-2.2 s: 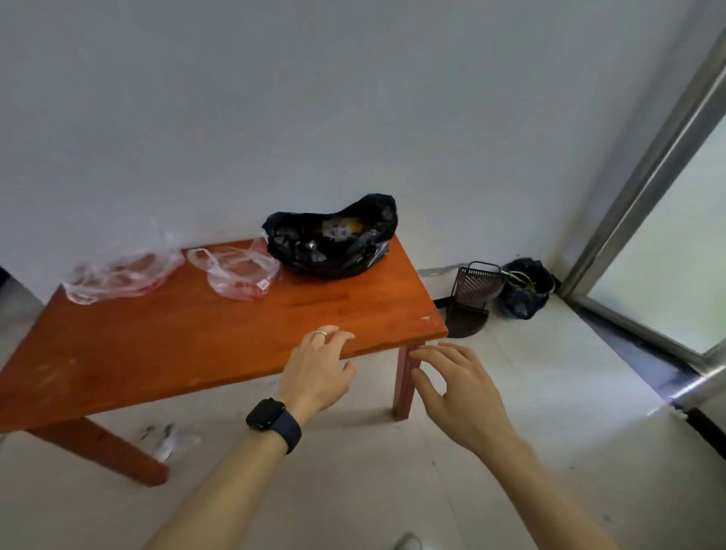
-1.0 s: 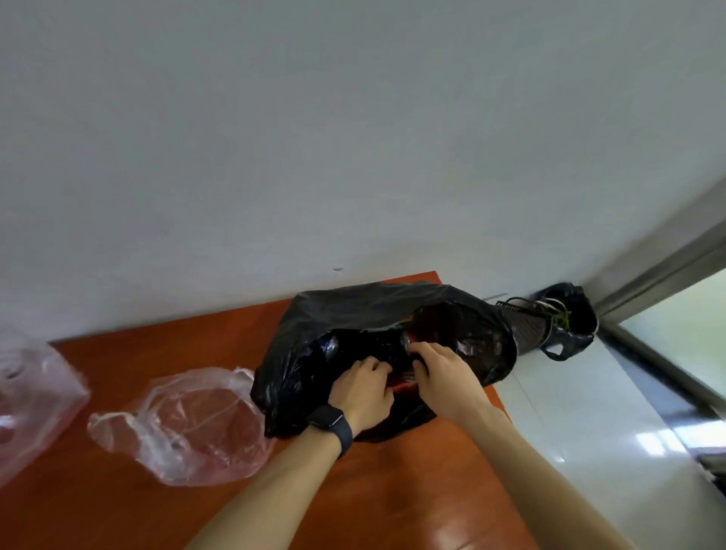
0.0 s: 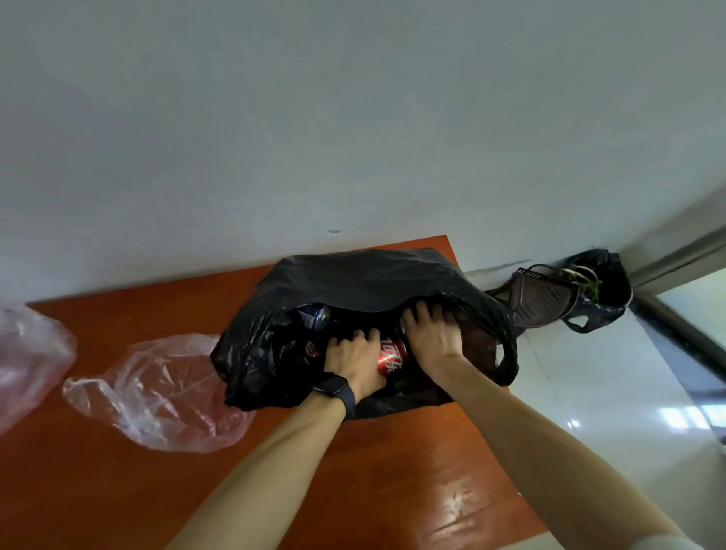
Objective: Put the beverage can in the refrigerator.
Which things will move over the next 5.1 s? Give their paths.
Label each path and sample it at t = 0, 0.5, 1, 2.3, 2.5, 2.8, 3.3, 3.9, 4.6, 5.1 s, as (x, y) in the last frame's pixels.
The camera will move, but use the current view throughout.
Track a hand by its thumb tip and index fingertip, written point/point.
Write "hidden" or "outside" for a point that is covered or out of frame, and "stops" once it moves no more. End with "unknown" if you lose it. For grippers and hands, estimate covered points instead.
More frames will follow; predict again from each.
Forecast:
red Coca-Cola can: (380, 356) (371, 348) (441, 414) hidden hidden hidden hidden hidden hidden hidden
red Coca-Cola can: (427, 325) (435, 334) (510, 484) hidden hidden hidden hidden hidden hidden hidden
left hand: (382, 376)/(370, 332) (382, 370)/(368, 325) (450, 461)/(447, 370) unknown
right hand: (419, 349)/(414, 320) (420, 354)/(451, 308) (490, 502)/(554, 455) unknown

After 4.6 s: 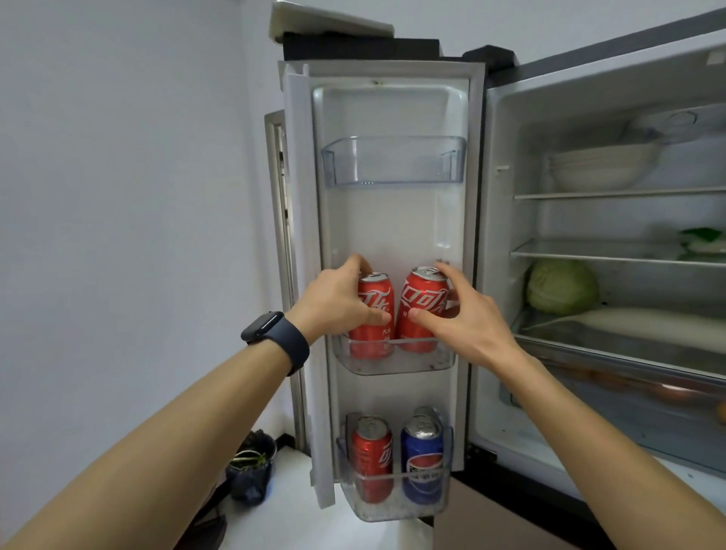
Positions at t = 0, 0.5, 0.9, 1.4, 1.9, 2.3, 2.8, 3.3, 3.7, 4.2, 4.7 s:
left hand: (392, 315)/(370, 273) (386, 317)/(368, 262) (378, 313)/(365, 262) (264, 419)/(273, 390) outside outside outside outside outside outside outside
right hand: (411, 310)/(437, 262) (407, 317)/(441, 258) (423, 315)/(464, 266) (339, 439)/(337, 408) outside outside outside outside outside outside outside

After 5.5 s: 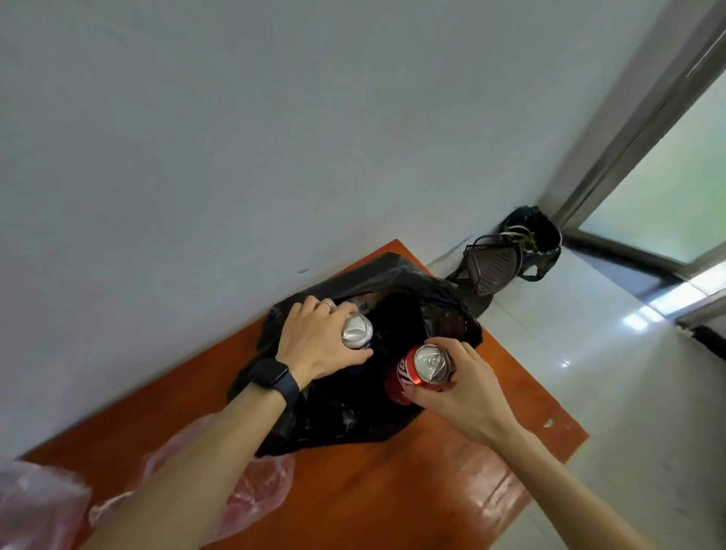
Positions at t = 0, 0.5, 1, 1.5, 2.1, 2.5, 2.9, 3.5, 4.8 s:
blue Pepsi can: (353, 332) (614, 377) outside hidden hidden hidden hidden hidden hidden
red Coca-Cola can: (419, 373) (704, 488) hidden hidden hidden hidden hidden hidden hidden
left hand: (373, 351)/(355, 312) (625, 399)/(576, 342) outside unknown
right hand: (407, 393)/(423, 343) (703, 482)/(684, 416) unknown

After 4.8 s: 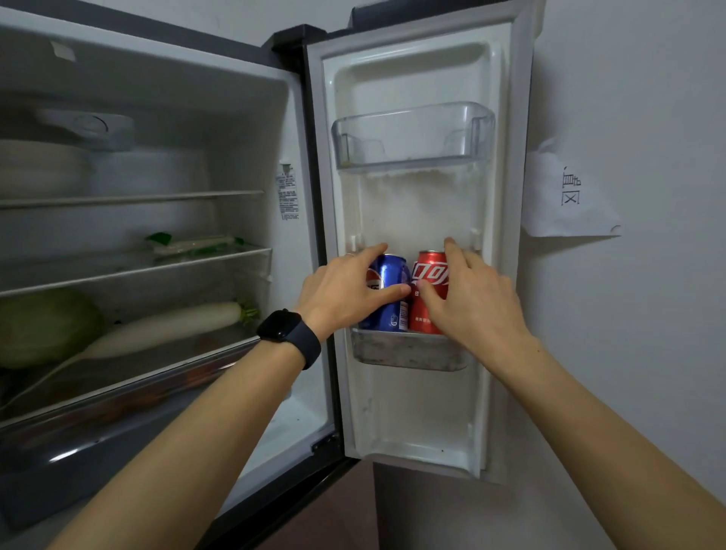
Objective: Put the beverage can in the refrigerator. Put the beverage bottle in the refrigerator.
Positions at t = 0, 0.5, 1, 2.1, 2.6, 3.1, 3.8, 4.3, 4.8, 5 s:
red Coca-Cola can: (432, 294) (431, 295) (429, 294) (462, 301) (488, 316) hidden hidden hidden hidden hidden
left hand: (407, 281)/(383, 236) (393, 282)/(379, 242) (392, 283)/(380, 242) (382, 342)/(377, 307) outside unknown
right hand: (419, 277)/(449, 236) (425, 278)/(451, 229) (414, 296)/(447, 233) (443, 333)/(451, 302) outside/(408, 548) unknown

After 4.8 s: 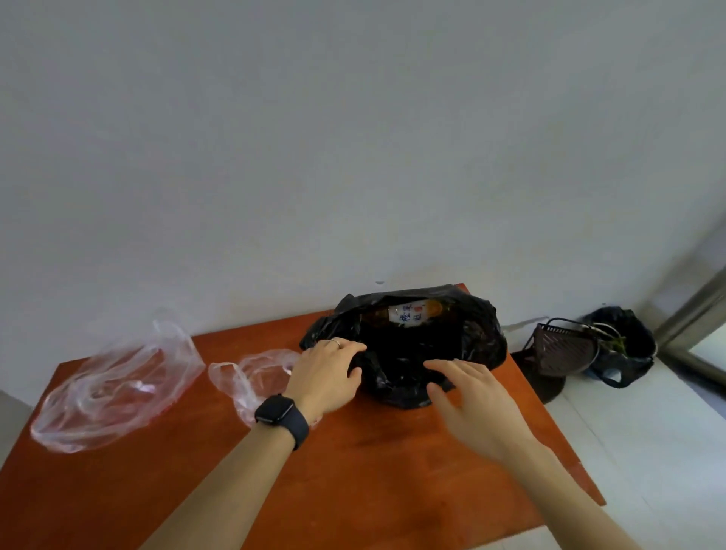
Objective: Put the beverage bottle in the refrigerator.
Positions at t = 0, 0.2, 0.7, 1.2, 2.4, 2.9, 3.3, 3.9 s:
orange drink bottle with yellow cap: (408, 313) (408, 313) (391, 308) (394, 303) (403, 320) (418, 305) (434, 299) (588, 312)
black plastic bag: (406, 342) (406, 342) (401, 353) (396, 335) (410, 348) (411, 330) (385, 372) (393, 345)
left hand: (361, 363)/(366, 340) (356, 343)/(363, 331) (360, 319)/(356, 302) (350, 317)/(351, 300) (366, 327)/(361, 303) (389, 284)/(387, 271) (350, 330)/(364, 301) (583, 359)/(594, 262)
right hand: (431, 381)/(425, 356) (404, 344)/(402, 327) (388, 310)/(385, 290) (380, 289)/(381, 286) (386, 343)/(380, 299) (398, 301)/(421, 267) (430, 270)/(467, 247) (646, 275)/(683, 269)

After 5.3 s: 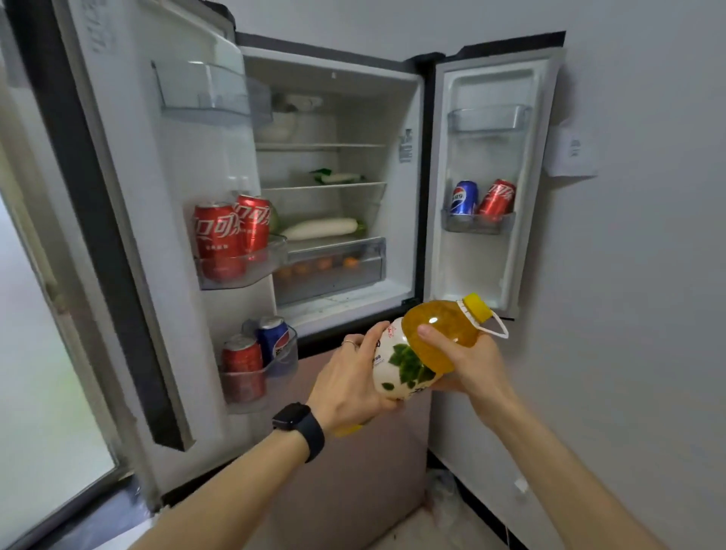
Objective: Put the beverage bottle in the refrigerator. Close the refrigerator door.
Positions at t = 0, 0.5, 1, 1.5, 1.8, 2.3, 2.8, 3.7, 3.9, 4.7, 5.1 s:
orange drink bottle with yellow cap: (411, 356) (444, 245) (408, 152) (391, 114) (379, 122) (366, 125) (363, 127) (352, 130) (354, 130) stops
left hand: (408, 404)/(391, 319) (433, 277)/(427, 217) (390, 176)/(392, 124) (376, 137)/(374, 89) (370, 146)/(366, 100) (363, 140)/(358, 107) (356, 136)/(355, 108) (341, 138)/(335, 150) (341, 138)/(335, 149) (357, 147)/(353, 139) (376, 218)/(373, 206)
right hand: (417, 329)/(430, 316) (467, 227)/(465, 217) (414, 149)/(434, 133) (386, 112)/(411, 101) (373, 119)/(397, 106) (360, 130)/(376, 118) (372, 127)/(382, 117) (362, 133)/(375, 122) (361, 135)/(373, 117) (381, 160)/(383, 148) (413, 221)/(409, 215)

